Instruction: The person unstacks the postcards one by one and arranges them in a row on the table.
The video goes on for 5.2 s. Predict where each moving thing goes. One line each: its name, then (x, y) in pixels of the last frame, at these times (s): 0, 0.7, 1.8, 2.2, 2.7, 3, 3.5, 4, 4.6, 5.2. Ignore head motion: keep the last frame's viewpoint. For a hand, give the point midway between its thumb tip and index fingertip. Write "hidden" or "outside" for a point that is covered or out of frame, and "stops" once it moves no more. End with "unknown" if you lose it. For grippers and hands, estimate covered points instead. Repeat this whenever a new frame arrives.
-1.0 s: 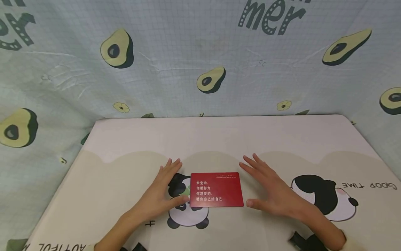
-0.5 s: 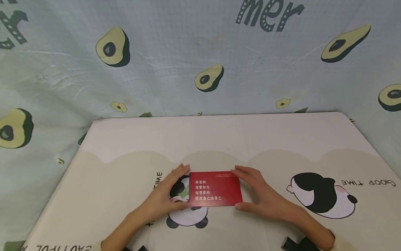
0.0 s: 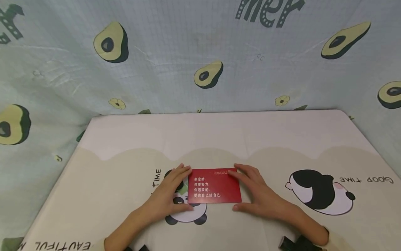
red postcard with lines of small white text: (214, 186) (214, 186) (209, 174) (194, 161) (176, 149) (170, 146) (164, 138) (158, 134) (155, 134) (154, 136)
left hand: (190, 189) (190, 188) (185, 176) (176, 164) (161, 152) (156, 148) (152, 140) (146, 136) (144, 135) (142, 137)
right hand: (228, 190) (228, 190) (222, 181) (211, 169) (194, 156) (187, 150) (178, 142) (171, 138) (167, 137) (166, 139)

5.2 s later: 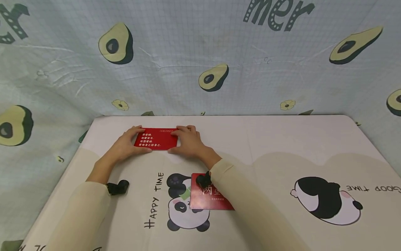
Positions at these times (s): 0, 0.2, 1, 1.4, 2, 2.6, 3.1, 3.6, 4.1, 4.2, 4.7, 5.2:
left hand: (145, 139) (145, 140) (145, 139) (144, 137) (157, 138) (176, 159) (192, 184) (197, 197) (195, 194) stops
right hand: (168, 142) (168, 142) (170, 140) (179, 137) (196, 146) (213, 169) (222, 191) (225, 200) (229, 197) stops

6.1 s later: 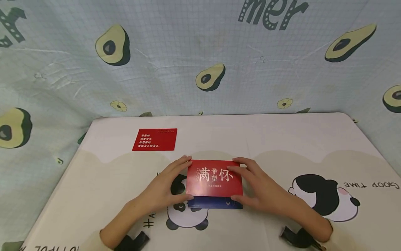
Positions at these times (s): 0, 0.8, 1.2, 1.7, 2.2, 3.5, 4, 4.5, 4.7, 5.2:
red postcard with large characters: (214, 178) (211, 158) (209, 150) (204, 143) (201, 139) stops
left hand: (190, 179) (187, 159) (185, 151) (183, 143) (181, 140) (179, 141) unknown
right hand: (227, 184) (223, 164) (221, 155) (215, 148) (211, 144) (207, 144) stops

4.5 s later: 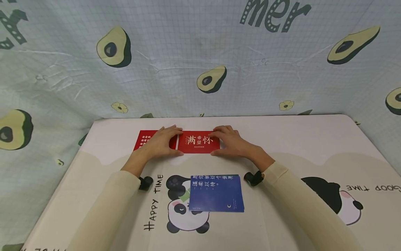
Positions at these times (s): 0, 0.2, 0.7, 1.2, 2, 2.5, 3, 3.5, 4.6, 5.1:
right hand: (208, 145) (208, 145) (207, 145) (207, 145) (207, 145) (213, 143) (220, 165) (228, 191) (230, 197) (230, 197)

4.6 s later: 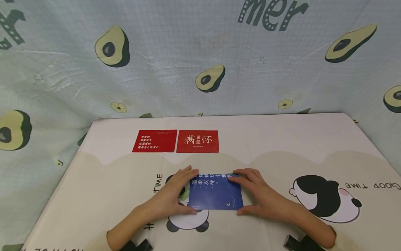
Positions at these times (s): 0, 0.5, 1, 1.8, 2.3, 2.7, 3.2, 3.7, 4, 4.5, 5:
blue postcard: (216, 192) (216, 192) (215, 191) (217, 187) (227, 171) (235, 159) (244, 146) (245, 141) (245, 140) (243, 140) (242, 141)
left hand: (195, 191) (195, 192) (196, 192) (200, 187) (210, 173) (217, 161) (224, 147) (225, 142) stops
right hand: (229, 196) (229, 196) (229, 195) (230, 193) (238, 178) (247, 166) (256, 153) (256, 147) (256, 146) (253, 146) (252, 146)

